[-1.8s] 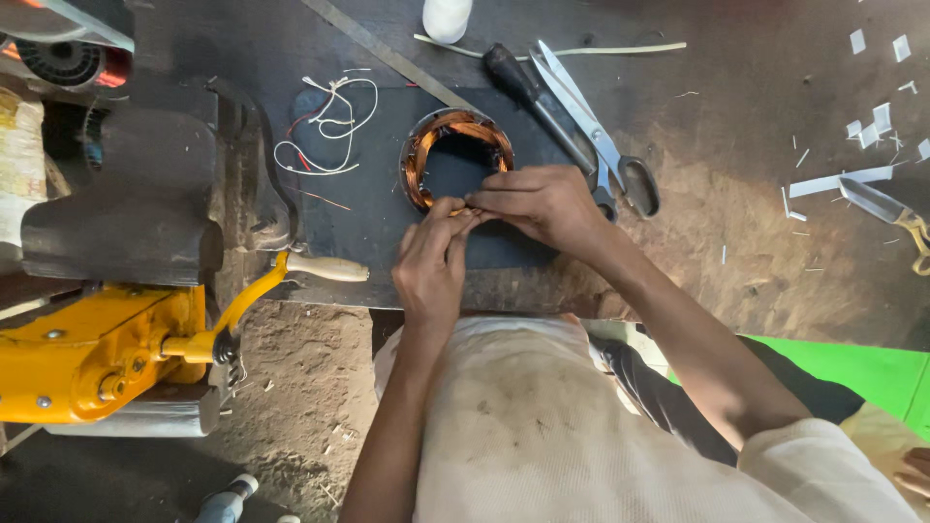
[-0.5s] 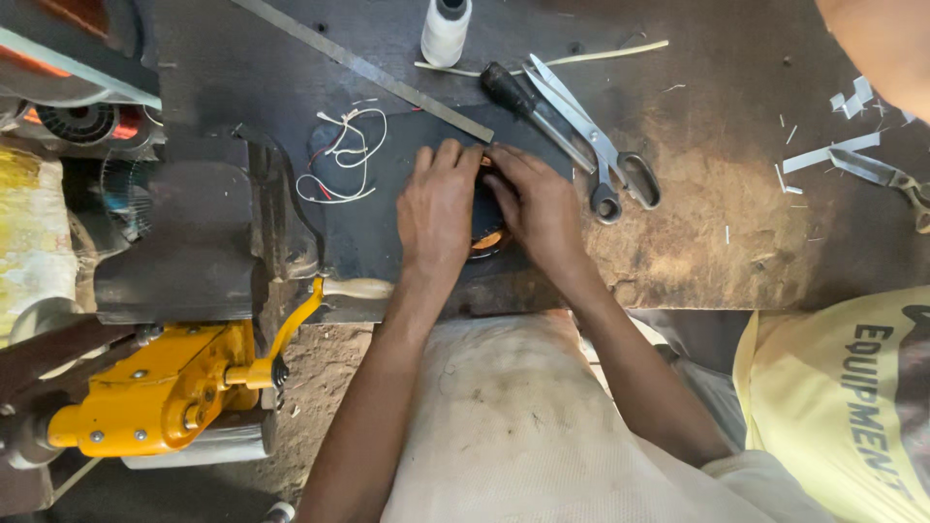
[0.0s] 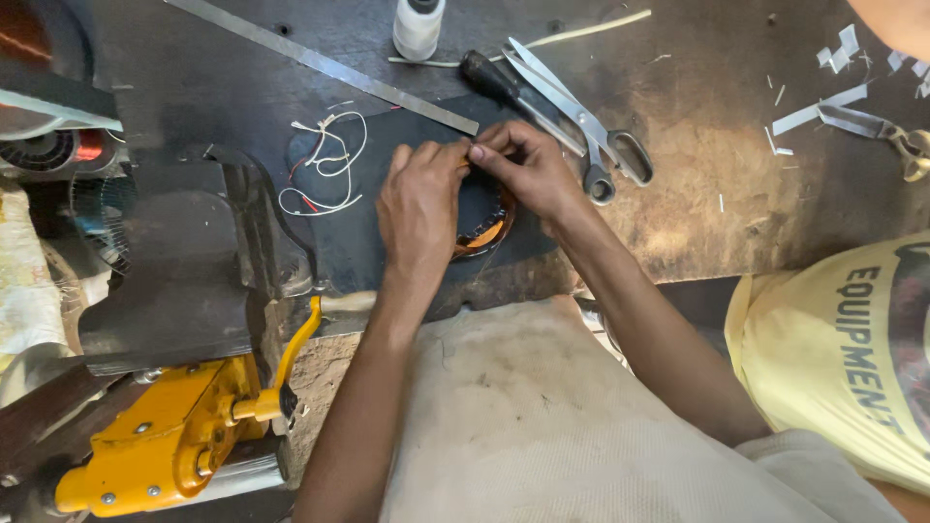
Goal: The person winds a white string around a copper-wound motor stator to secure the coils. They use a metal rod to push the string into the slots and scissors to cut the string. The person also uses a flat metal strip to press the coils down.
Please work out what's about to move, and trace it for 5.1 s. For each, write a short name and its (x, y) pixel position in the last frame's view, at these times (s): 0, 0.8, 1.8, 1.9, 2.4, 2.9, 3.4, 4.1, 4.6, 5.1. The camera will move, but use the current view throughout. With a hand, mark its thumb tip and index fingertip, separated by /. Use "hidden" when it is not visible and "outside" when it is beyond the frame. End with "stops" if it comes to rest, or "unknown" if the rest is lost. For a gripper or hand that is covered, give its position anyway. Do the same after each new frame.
copper-wound motor stator: (462, 202) (458, 203) (441, 225) (447, 217) (461, 205) (444, 209) (452, 216) (456, 202) stops
left hand: (465, 174)/(465, 148) (454, 190)/(450, 130) (425, 203)/(423, 177) (433, 218)/(380, 170) (442, 187)/(404, 128) (432, 201)/(412, 191) (453, 204)/(442, 149) (456, 173)/(461, 127) (461, 161)/(476, 141) (457, 152)/(460, 111)
right hand: (475, 154)/(480, 159) (502, 136)/(480, 138) (445, 178)/(444, 163) (450, 185)/(448, 147) (462, 179)/(463, 119) (452, 181)/(428, 155) (511, 172)/(512, 137) (497, 155)/(491, 133) (478, 172)/(482, 157) (479, 173)/(490, 152)

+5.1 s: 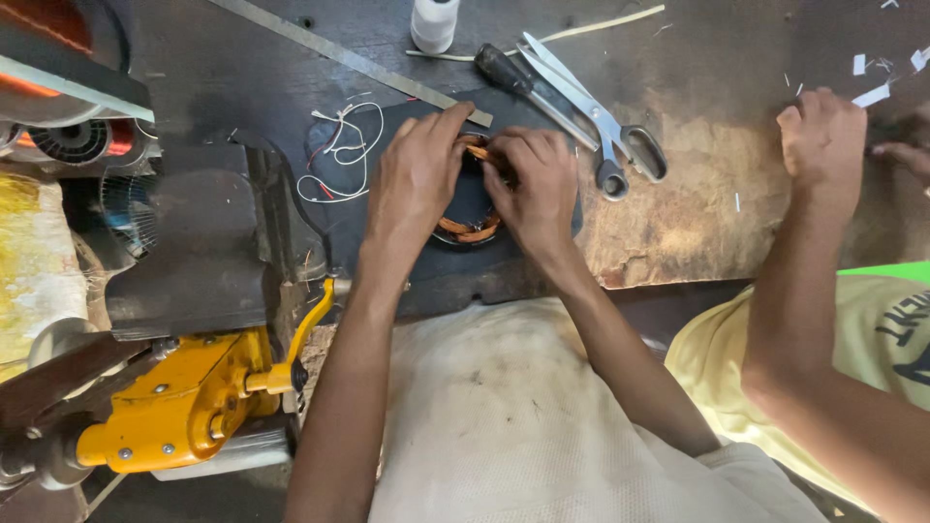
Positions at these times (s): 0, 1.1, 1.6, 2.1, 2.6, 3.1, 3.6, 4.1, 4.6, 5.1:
copper-wound motor stator: (465, 192) (469, 195) (468, 193) (464, 193) (462, 193) (468, 198) (459, 189) (454, 202) stops
left hand: (462, 145)/(466, 103) (463, 150)/(468, 124) (470, 161)/(472, 145) (457, 171)/(429, 123) (425, 171)/(417, 151) (467, 152)/(467, 136) (441, 191)/(420, 158) (435, 173)/(419, 158) (428, 178)/(425, 159) (427, 183)/(419, 158)
right hand: (485, 167)/(495, 145) (488, 171)/(495, 152) (485, 165)/(497, 146) (489, 170)/(505, 130) (485, 161)/(489, 129) (491, 165)/(492, 147) (484, 170)/(502, 124) (450, 168)/(452, 135) (451, 162)/(448, 147) (446, 165)/(453, 149)

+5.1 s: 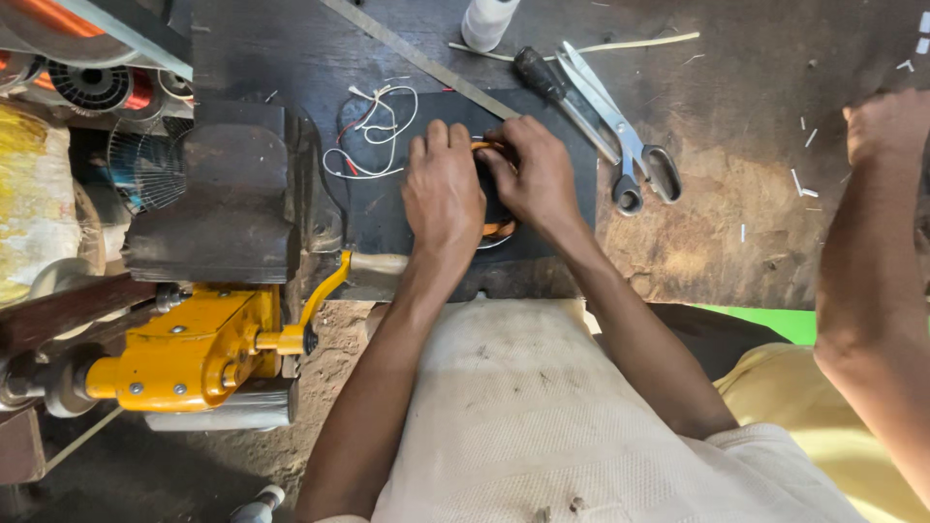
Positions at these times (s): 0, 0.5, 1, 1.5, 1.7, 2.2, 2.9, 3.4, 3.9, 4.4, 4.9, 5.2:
left hand: (463, 170)/(461, 145) (472, 187)/(436, 144) (463, 162)/(452, 144) (475, 144)/(475, 132) (476, 144)/(473, 132) (475, 151)/(478, 128) (467, 148)/(456, 122) (457, 153)/(454, 139) (464, 147)/(455, 147) (456, 188)/(417, 178) (478, 163)/(463, 152) (463, 159)/(461, 155)
right hand: (483, 157)/(492, 143) (518, 179)/(533, 155) (503, 164)/(505, 121) (499, 143)/(495, 129) (502, 149)/(493, 129) (521, 166)/(539, 127) (478, 145)/(486, 115) (478, 143)/(492, 131) (479, 140)/(498, 132) (496, 183)/(514, 115) (495, 158)/(501, 134) (492, 152)/(500, 140)

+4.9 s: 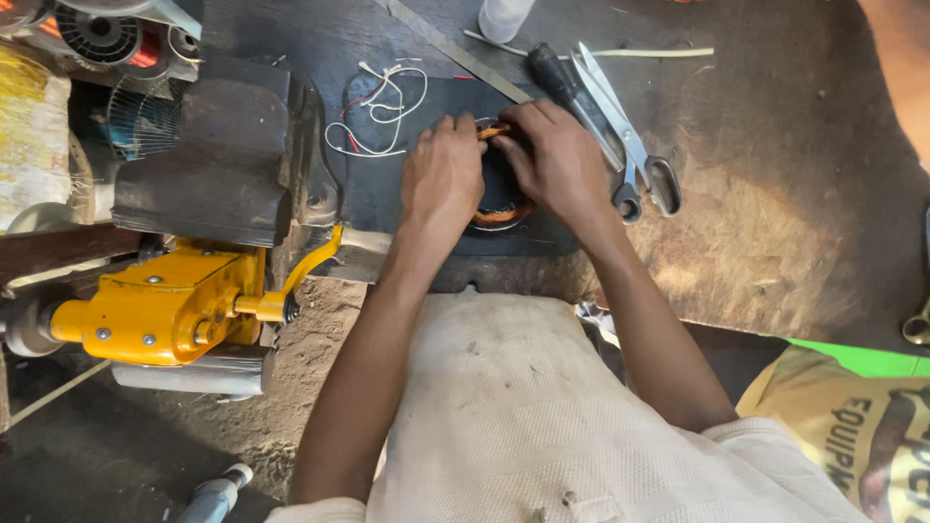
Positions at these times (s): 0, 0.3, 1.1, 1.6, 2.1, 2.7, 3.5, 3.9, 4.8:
copper-wound motor stator: (490, 174) (489, 176) (500, 156) stops
left hand: (480, 144)/(466, 133) (466, 139)/(464, 136) (467, 285)/(460, 261) (456, 246)/(468, 242) (440, 290)/(447, 277) (432, 336)/(419, 308) (388, 366)/(377, 358) (365, 345)/(371, 322) (490, 280)/(501, 283)
right hand: (498, 140)/(506, 116) (495, 133)/(505, 122) (517, 297)/(508, 285) (531, 376)/(524, 363) (463, 255)/(449, 247) (426, 286)/(420, 281) (418, 279)/(413, 285) (527, 255)/(510, 247) (542, 209)/(517, 221)

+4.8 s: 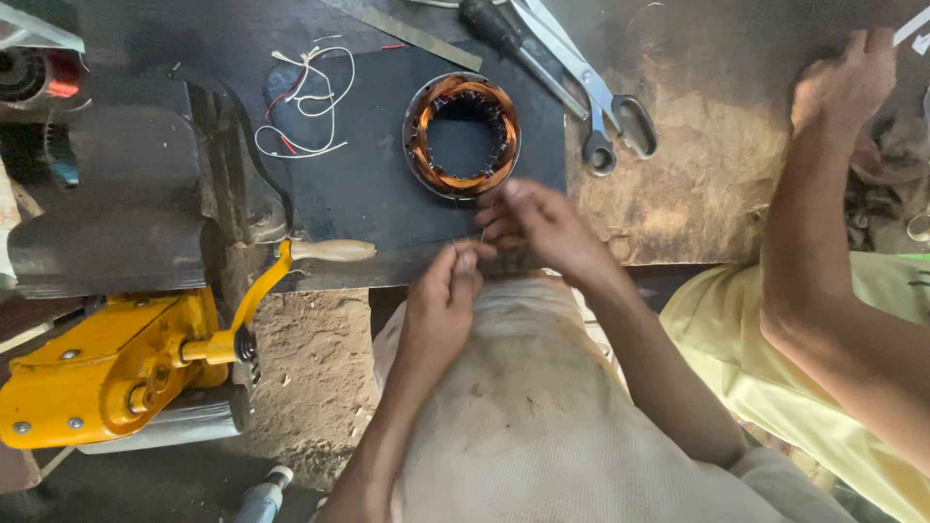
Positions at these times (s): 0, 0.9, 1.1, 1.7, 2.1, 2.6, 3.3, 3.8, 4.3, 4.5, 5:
large black-handled scissors: (597, 93) (597, 93) (597, 93) (597, 93) (597, 93) (597, 93) (635, 119) (552, 234) (434, 280) (426, 267) (424, 267)
long flat metallic strip: (403, 32) (403, 32) (403, 32) (403, 32) outside (430, 258) outside outside outside outside outside
left hand: (468, 269)/(482, 267) (532, 294)/(547, 288) (517, 427)/(530, 429) outside/(475, 515) (367, 314)/(380, 272) (420, 155)/(419, 134) (488, 179)/(473, 73) (402, 115)/outside (302, 120)/outside (302, 117)/(179, 1) (286, 150)/(157, 9)
right hand: (511, 182)/(488, 199) (584, 247)/(595, 193) (428, 282)/(420, 235) (536, 31)/(532, 14) (456, 28)/(459, 18) (471, 186)/(464, 166) (640, 174)/(619, 168) (509, 331)/(508, 325) (461, 382)/(454, 354) (448, 370)/(451, 349) (441, 365)/(447, 354)

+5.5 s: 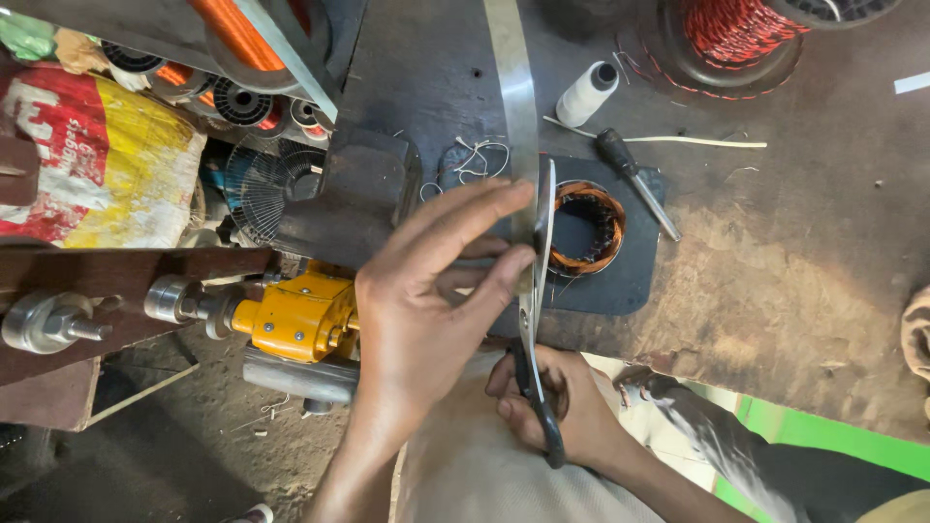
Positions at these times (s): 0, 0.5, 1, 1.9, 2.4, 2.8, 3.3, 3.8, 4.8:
large black-handled scissors: (529, 320) (528, 323) (538, 329) (554, 323) (566, 321) (570, 296) (569, 299) (557, 316) (540, 289)
long flat metallic strip: (519, 109) (522, 106) (558, 83) (603, 99) (658, 89) outside (865, 14) (701, 82) hidden
left hand: (523, 258)/(517, 187) (528, 290)/(527, 219) (544, 212)/(549, 109) (566, 275)/(578, 194) (578, 303)/(596, 235) (620, 247)/(673, 129) (683, 145)/outside (613, 186)/(667, 8) unknown
right hand: (502, 412)/(502, 393) (503, 405)/(501, 395) (506, 408)/(502, 396) (503, 393)/(497, 379) (507, 379)/(511, 367) (509, 371)/(508, 355) (503, 361)/(502, 350) (510, 395)/(498, 348) (490, 363)/(489, 340)

